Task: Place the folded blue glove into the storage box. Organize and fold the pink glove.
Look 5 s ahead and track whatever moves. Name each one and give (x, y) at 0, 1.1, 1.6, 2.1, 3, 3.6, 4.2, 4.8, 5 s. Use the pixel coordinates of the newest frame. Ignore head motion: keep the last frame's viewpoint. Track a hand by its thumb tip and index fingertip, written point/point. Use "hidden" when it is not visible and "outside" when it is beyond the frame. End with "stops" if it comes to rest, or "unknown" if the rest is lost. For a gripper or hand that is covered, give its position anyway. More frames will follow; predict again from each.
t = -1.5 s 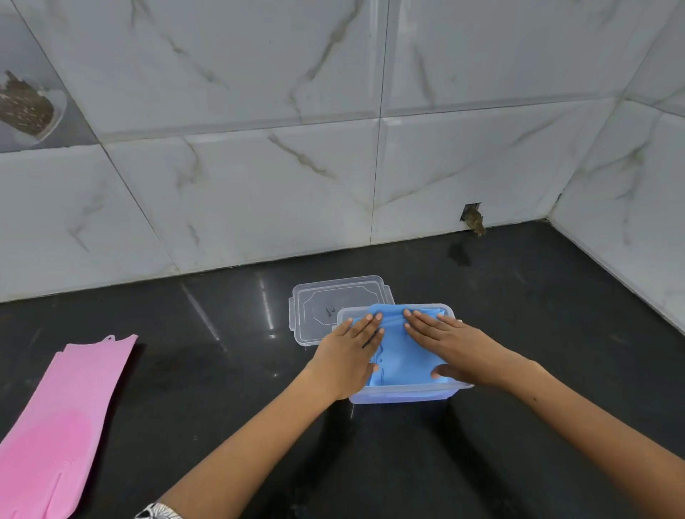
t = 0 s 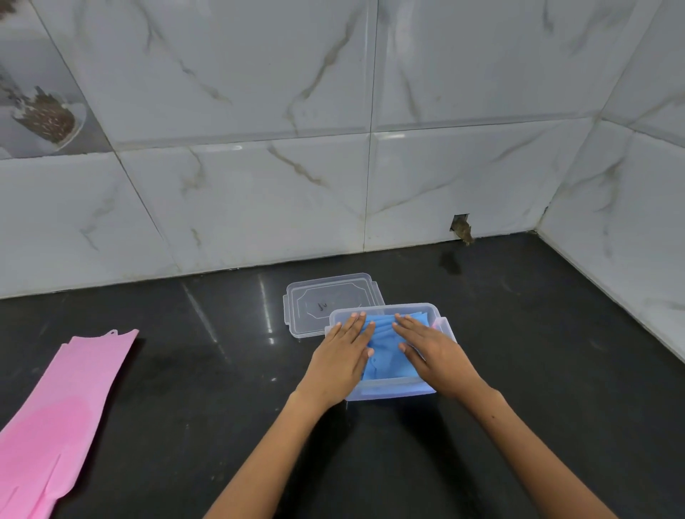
folded blue glove: (390, 346) (293, 364) stops
pink rubber glove: (58, 426) (58, 426) (40, 433) (194, 369) (207, 425) (217, 439) (195, 432) (185, 436) (185, 436)
left hand: (370, 342)/(371, 312) (76, 468)/(57, 424) (32, 461)/(58, 426) (150, 372)/(167, 367) (195, 411)/(201, 372) (246, 435)/(245, 400) (121, 414)/(112, 385) (94, 434)/(83, 400) (94, 437)/(86, 402)
right hand: (400, 344)/(393, 320) (82, 428)/(90, 420) (103, 396)/(95, 402) (235, 388)/(232, 392) (250, 392)/(242, 394) (259, 407)/(259, 403) (195, 404)/(190, 394) (134, 384)/(127, 384) (126, 379)/(125, 379)

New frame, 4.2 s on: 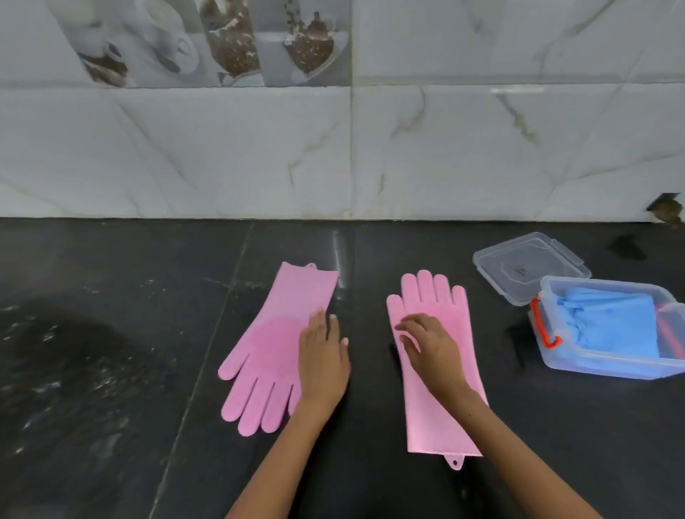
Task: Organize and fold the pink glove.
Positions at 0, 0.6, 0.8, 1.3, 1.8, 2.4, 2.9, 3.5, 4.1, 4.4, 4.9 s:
pink rubber glove: (437, 364) (435, 365) (435, 365) (435, 365) (435, 365) (435, 365) (435, 365) (410, 375) stops
pink rubber glove: (280, 342) (282, 338) (282, 337) (304, 355) (312, 358) (306, 382) (308, 379) (312, 372) stops
left hand: (342, 334)/(328, 308) (318, 346)/(304, 316) (318, 349)/(307, 318) (280, 357)/(288, 329) (302, 350)/(270, 327) (309, 343)/(305, 316) (338, 356)/(335, 322) (340, 348)/(338, 315) stops
right hand: (406, 339)/(400, 330) (340, 311)/(331, 310) (334, 305)/(329, 306) (336, 374)/(333, 376) (343, 320)/(342, 326) (328, 330)/(345, 342) (374, 328)/(373, 331) (378, 345)/(380, 359) (383, 342)/(392, 314) stops

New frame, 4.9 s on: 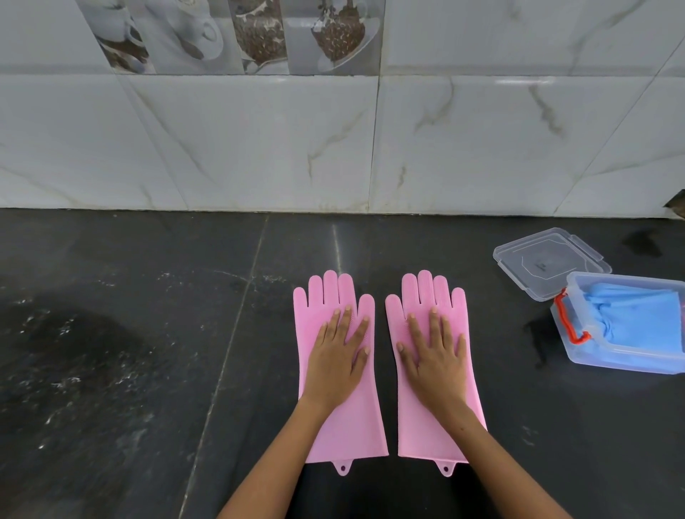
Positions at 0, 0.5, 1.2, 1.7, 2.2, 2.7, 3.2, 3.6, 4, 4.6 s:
pink rubber glove: (433, 366) (433, 366) (435, 370) (428, 375) (336, 371) (336, 369) (333, 366) (328, 364) stops
left hand: (364, 343)/(362, 311) (364, 340)/(360, 308) (474, 328)/(464, 330) (434, 311)/(435, 313) (294, 335)/(301, 341) (300, 314)/(302, 322) (291, 322)/(289, 318) (298, 319)/(296, 313) (294, 333)/(295, 325) (288, 381)/(288, 377)
right hand: (406, 341)/(415, 313) (428, 346)/(439, 323) (472, 393)/(474, 387) (449, 384)/(451, 376) (304, 394)/(309, 381) (373, 305)/(374, 307) (359, 305)/(361, 293) (369, 298)/(374, 293) (358, 278)/(356, 281) (344, 402)/(361, 413)

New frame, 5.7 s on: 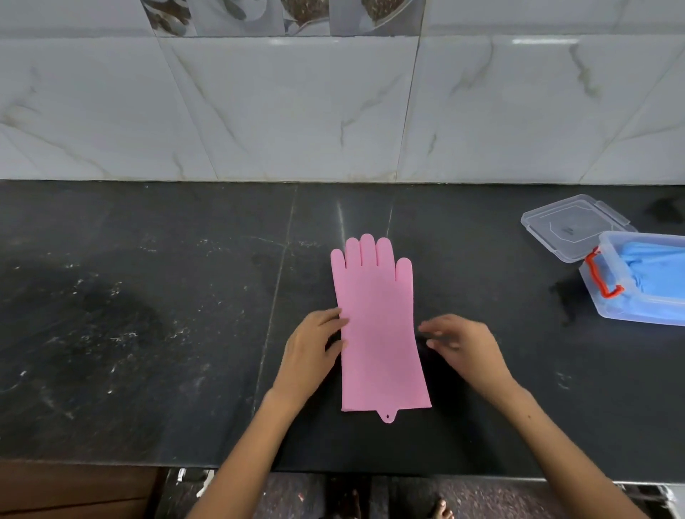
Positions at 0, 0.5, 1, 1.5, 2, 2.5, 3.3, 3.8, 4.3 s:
pink rubber glove: (377, 326) (378, 327) (377, 322) (372, 290) (371, 285) (370, 285) (429, 316) (418, 317) (419, 318)
left hand: (342, 338)/(348, 317) (336, 348)/(352, 327) (339, 337)/(350, 326) (334, 313)/(345, 310) (339, 311)/(342, 308) (344, 299)/(333, 327) (419, 297)/(419, 299) (420, 317)/(412, 283) (421, 313)/(413, 287)
right hand: (432, 344)/(420, 333) (419, 344)/(404, 333) (417, 341)/(406, 334) (408, 304)/(405, 306) (407, 295)/(408, 282) (398, 285)/(403, 282) (490, 312)/(460, 322) (429, 313)/(431, 281) (429, 313)/(431, 283)

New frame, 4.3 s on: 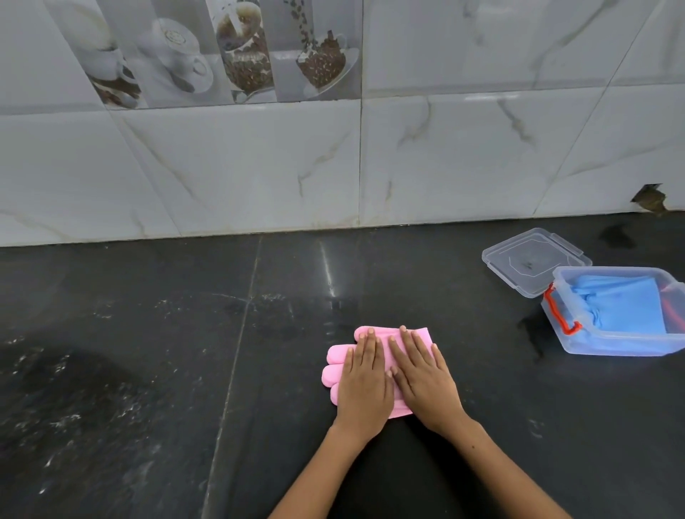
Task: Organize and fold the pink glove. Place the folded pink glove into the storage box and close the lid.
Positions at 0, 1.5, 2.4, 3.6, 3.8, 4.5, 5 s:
pink rubber glove: (385, 370) (424, 350) (646, 296) (604, 314) (606, 314) (606, 327) (612, 326)
left hand: (386, 367)/(378, 338) (367, 360)/(363, 321) (592, 301)/(576, 272) (580, 334)/(582, 297) (588, 331)/(584, 296) (593, 347)/(579, 309) (585, 276)/(581, 266)
right hand: (394, 364)/(395, 332) (465, 349)/(459, 319) outside/(679, 279) (621, 340)/(592, 304) (625, 335)/(594, 303) (634, 349)/(603, 314) (668, 282)/(653, 272)

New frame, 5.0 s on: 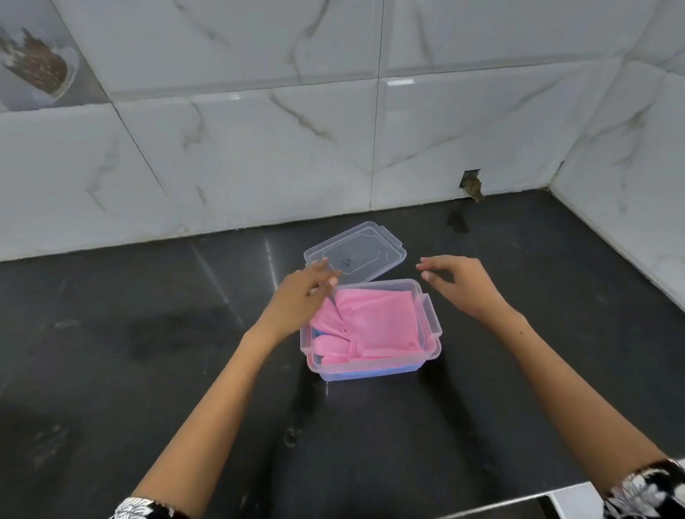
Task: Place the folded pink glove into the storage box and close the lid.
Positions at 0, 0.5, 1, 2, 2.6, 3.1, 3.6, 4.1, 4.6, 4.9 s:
clear plastic lid: (356, 254) (355, 255) (358, 253) (365, 312) stops
left hand: (333, 279)/(341, 267) (324, 270)/(331, 276) (305, 247)/(318, 263) (310, 331)/(311, 319) (315, 321)/(306, 317) (313, 320)/(309, 321) (310, 319)/(310, 324) (308, 321)/(305, 320) (312, 330)/(311, 322) (307, 333)/(301, 316)
right hand: (425, 275)/(418, 266) (414, 266)/(404, 245) (409, 257)/(409, 233) (418, 296)/(422, 289) (420, 305)/(422, 300) (420, 306)/(421, 294) (427, 311)/(431, 315) (431, 312)/(436, 296) (432, 317)/(435, 285) (431, 318)/(433, 286)

